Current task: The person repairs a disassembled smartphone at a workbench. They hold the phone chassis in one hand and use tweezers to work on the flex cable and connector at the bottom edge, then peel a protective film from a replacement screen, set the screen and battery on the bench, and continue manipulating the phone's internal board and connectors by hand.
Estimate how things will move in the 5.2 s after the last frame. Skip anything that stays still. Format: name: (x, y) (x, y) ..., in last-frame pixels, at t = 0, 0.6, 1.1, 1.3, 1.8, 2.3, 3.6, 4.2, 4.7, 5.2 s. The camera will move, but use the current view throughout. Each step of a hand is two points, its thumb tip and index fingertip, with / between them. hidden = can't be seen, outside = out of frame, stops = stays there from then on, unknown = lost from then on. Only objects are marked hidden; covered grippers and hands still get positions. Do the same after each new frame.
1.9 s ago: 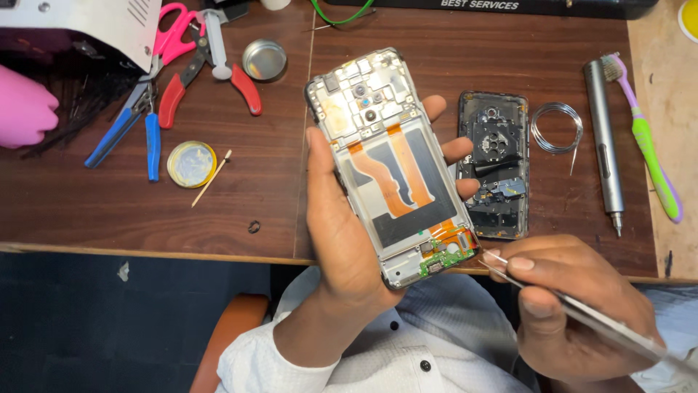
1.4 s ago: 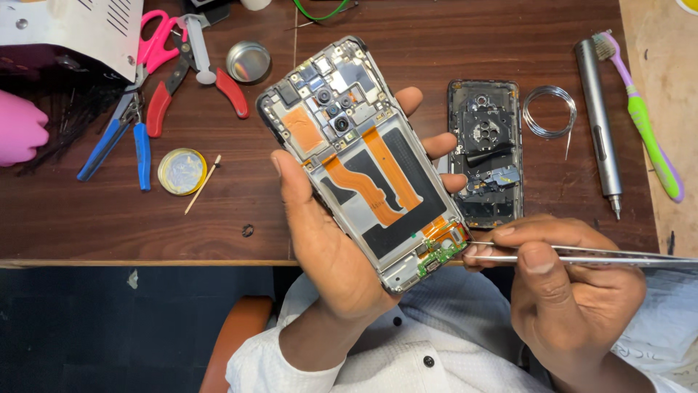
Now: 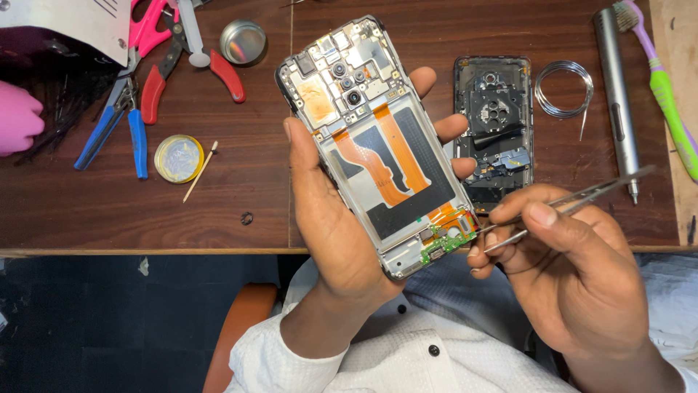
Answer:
opened smartphone chassis: (377, 147) (382, 145) (371, 144) (376, 145) (331, 167) (268, 273) (257, 283) (276, 288) (348, 176) (344, 169)
metal tweezers: (569, 204) (556, 201) (604, 244) (559, 314) (507, 330) (447, 306) (531, 304) (540, 321) (550, 301) (527, 314)
left hand: (286, 132)/(382, 85) (284, 128)/(391, 85) (277, 132)/(380, 87) (280, 131)/(386, 86) (228, 220)/(306, 100) (110, 277)/(191, 150) (154, 325)/(188, 226) (156, 299)/(220, 168) (223, 210)/(365, 124) (228, 156)/(360, 98)
right hand: (548, 210)/(504, 216) (551, 206)/(509, 212) (568, 241)/(563, 223) (495, 269)/(529, 243) (451, 285)/(469, 263) (411, 303)/(428, 288) (486, 291)/(484, 272) (473, 294)/(480, 269) (478, 289)/(469, 265) (462, 293)/(454, 265)

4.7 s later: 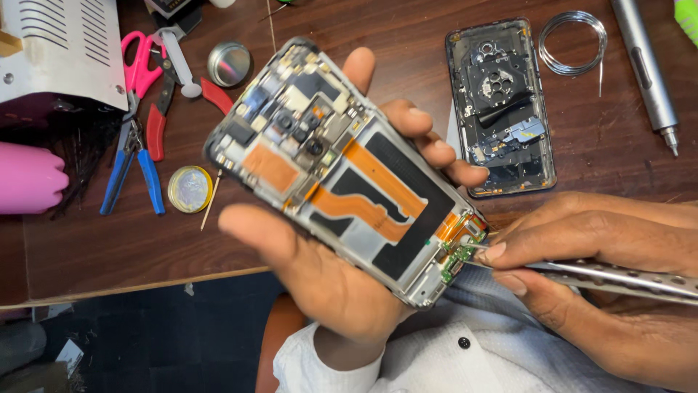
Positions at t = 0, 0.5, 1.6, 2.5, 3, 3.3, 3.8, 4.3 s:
opened smartphone chassis: (349, 177) (346, 170) (346, 164) (360, 143) (354, 131) stops
metal tweezers: (589, 275) (565, 293) (576, 293) (568, 267) (565, 209) (567, 223) (558, 259) (532, 271)
left hand: (232, 233)/(358, 121) (230, 177)/(349, 95) (233, 171)/(340, 89) (261, 145)/(377, 70) (265, 125)/(361, 66) (273, 119)/(373, 67) (270, 117)/(371, 58) (267, 123)/(364, 63)
right hand: (507, 272)/(493, 248) (491, 278)/(475, 251) (508, 283)/(517, 262) (475, 242)/(472, 218) (458, 202)/(463, 188) (463, 213)/(457, 193) (451, 222)/(450, 206) (458, 222)/(465, 205)

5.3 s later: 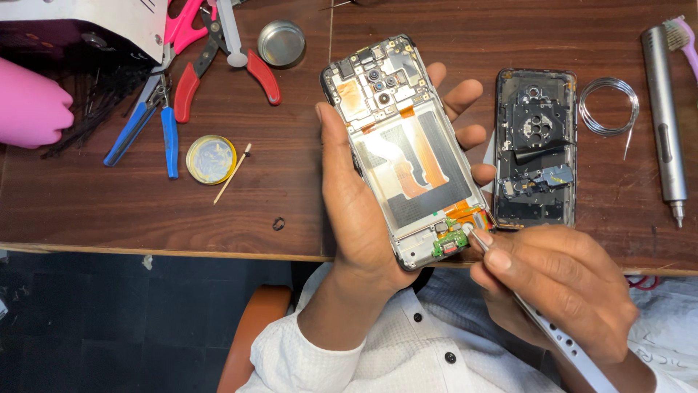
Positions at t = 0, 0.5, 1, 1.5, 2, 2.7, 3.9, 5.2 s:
opened smartphone chassis: (407, 153) (407, 153) (410, 155) (422, 164) (411, 156) (393, 164) (382, 153) (389, 160)
metal tweezers: (548, 327) (550, 330) (551, 333) (559, 331) (545, 332) (539, 323) (563, 317) (549, 322)
left hand: (315, 112)/(431, 88) (314, 122)/(433, 90) (319, 121)/(437, 92) (328, 126)/(444, 103) (306, 128)/(445, 84) (284, 193)/(422, 105) (272, 131)/(398, 84) (283, 128)/(403, 83)
right hand: (469, 258)/(499, 243) (475, 271)/(500, 256) (475, 278)/(502, 261) (476, 268)/(519, 252) (477, 287)/(510, 264) (482, 271)/(505, 269) (509, 261)/(531, 245) (494, 258)/(533, 254)

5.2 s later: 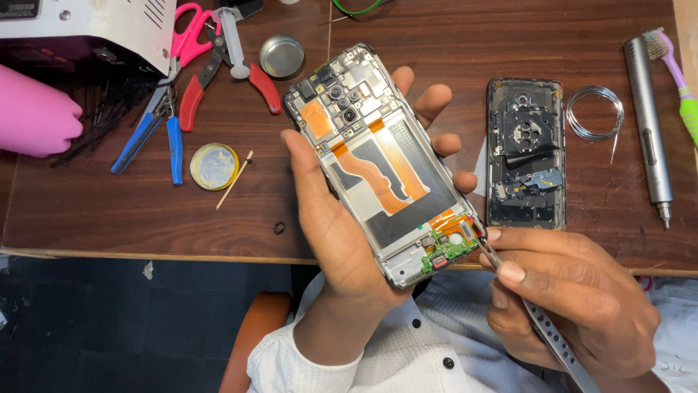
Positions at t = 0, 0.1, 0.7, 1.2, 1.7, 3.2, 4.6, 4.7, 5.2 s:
opened smartphone chassis: (384, 167) (383, 168) (389, 165) (390, 162) (396, 160) (390, 154) (385, 152) (383, 152) (390, 156)
metal tweezers: (541, 322) (541, 322) (575, 326) (555, 335) (554, 328) (554, 297) (500, 317) (496, 316) (520, 311)
left hand: (283, 138)/(397, 94) (282, 136)/(395, 94) (297, 129)/(421, 100) (295, 126)/(425, 97) (308, 127)/(428, 101) (306, 120)/(420, 95) (299, 127)/(408, 91) (297, 127)/(406, 86) (304, 125)/(414, 86)
right hand: (488, 261)/(524, 256) (484, 263)/(520, 259) (511, 310)/(514, 271) (500, 300)/(501, 277) (489, 285)/(501, 264) (479, 260)/(481, 247) (450, 270)/(465, 261) (446, 268)/(462, 262) (474, 265)/(492, 255)

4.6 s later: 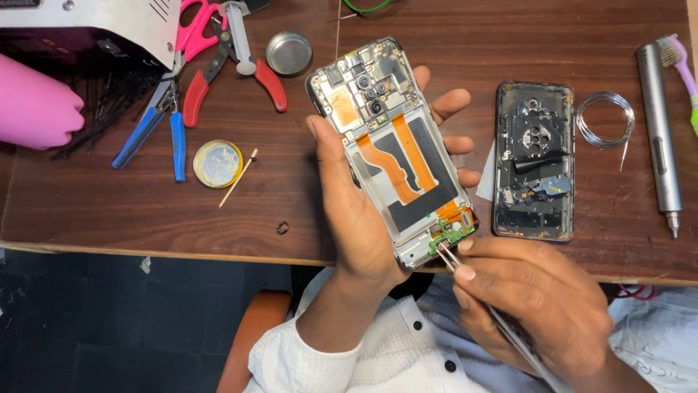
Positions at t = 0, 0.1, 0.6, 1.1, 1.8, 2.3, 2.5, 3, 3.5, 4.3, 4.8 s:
opened smartphone chassis: (392, 154) (390, 154) (397, 157) (396, 161) (399, 165) (396, 168) (393, 168) (397, 172) (406, 177) stops
metal tweezers: (505, 324) (501, 322) (526, 318) (528, 313) (531, 313) (589, 292) (575, 295) (531, 290) (544, 269) (533, 245) (565, 297)
left hand: (305, 126)/(416, 92) (303, 126)/(415, 87) (311, 124)/(422, 88) (309, 131)/(423, 101) (308, 130)/(426, 102) (306, 131)/(425, 102) (301, 131)/(420, 95) (307, 134)/(425, 106) (324, 130)/(435, 107) (331, 121)/(441, 102) (322, 131)/(446, 112)
right hand: (454, 275)/(471, 266) (451, 273)/(467, 267) (479, 271)/(498, 261) (474, 263)/(497, 249) (481, 258)/(510, 244) (553, 269)/(587, 236) (489, 279)/(510, 248) (460, 270)/(473, 243) (468, 241)/(487, 224) (473, 221)/(491, 211) (493, 265)/(517, 244)

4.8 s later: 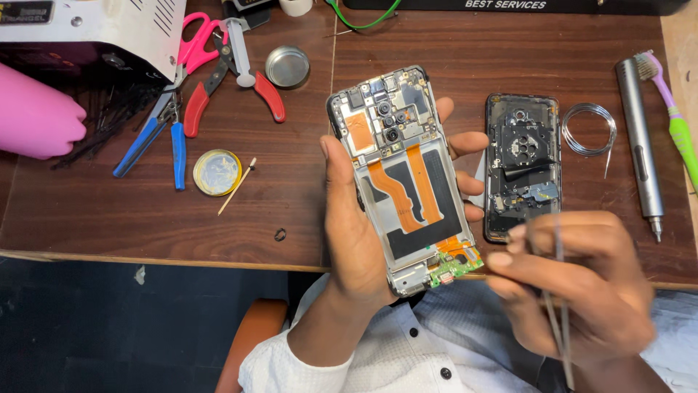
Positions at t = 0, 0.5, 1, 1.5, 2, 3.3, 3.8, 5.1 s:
opened smartphone chassis: (402, 181) (402, 186) (398, 187) (397, 185) (396, 171) (396, 177) (398, 176) (385, 175)
metal tweezers: (554, 300) (595, 288) (648, 262) (553, 273) (592, 283) (575, 270) (570, 271) (630, 249)
left hand: (319, 142)/(437, 123) (320, 155)/(436, 130) (312, 154)/(427, 127) (310, 153)/(415, 114) (316, 135)/(400, 105) (317, 141)/(403, 112) (315, 140)/(404, 111) (300, 139)/(395, 101)
right hand: (485, 270)/(508, 250) (566, 264)/(574, 234) (624, 258)/(609, 232) (488, 241)/(495, 224) (531, 250)/(546, 214) (514, 241)/(510, 228) (511, 241)/(510, 230) (554, 223)/(557, 208)

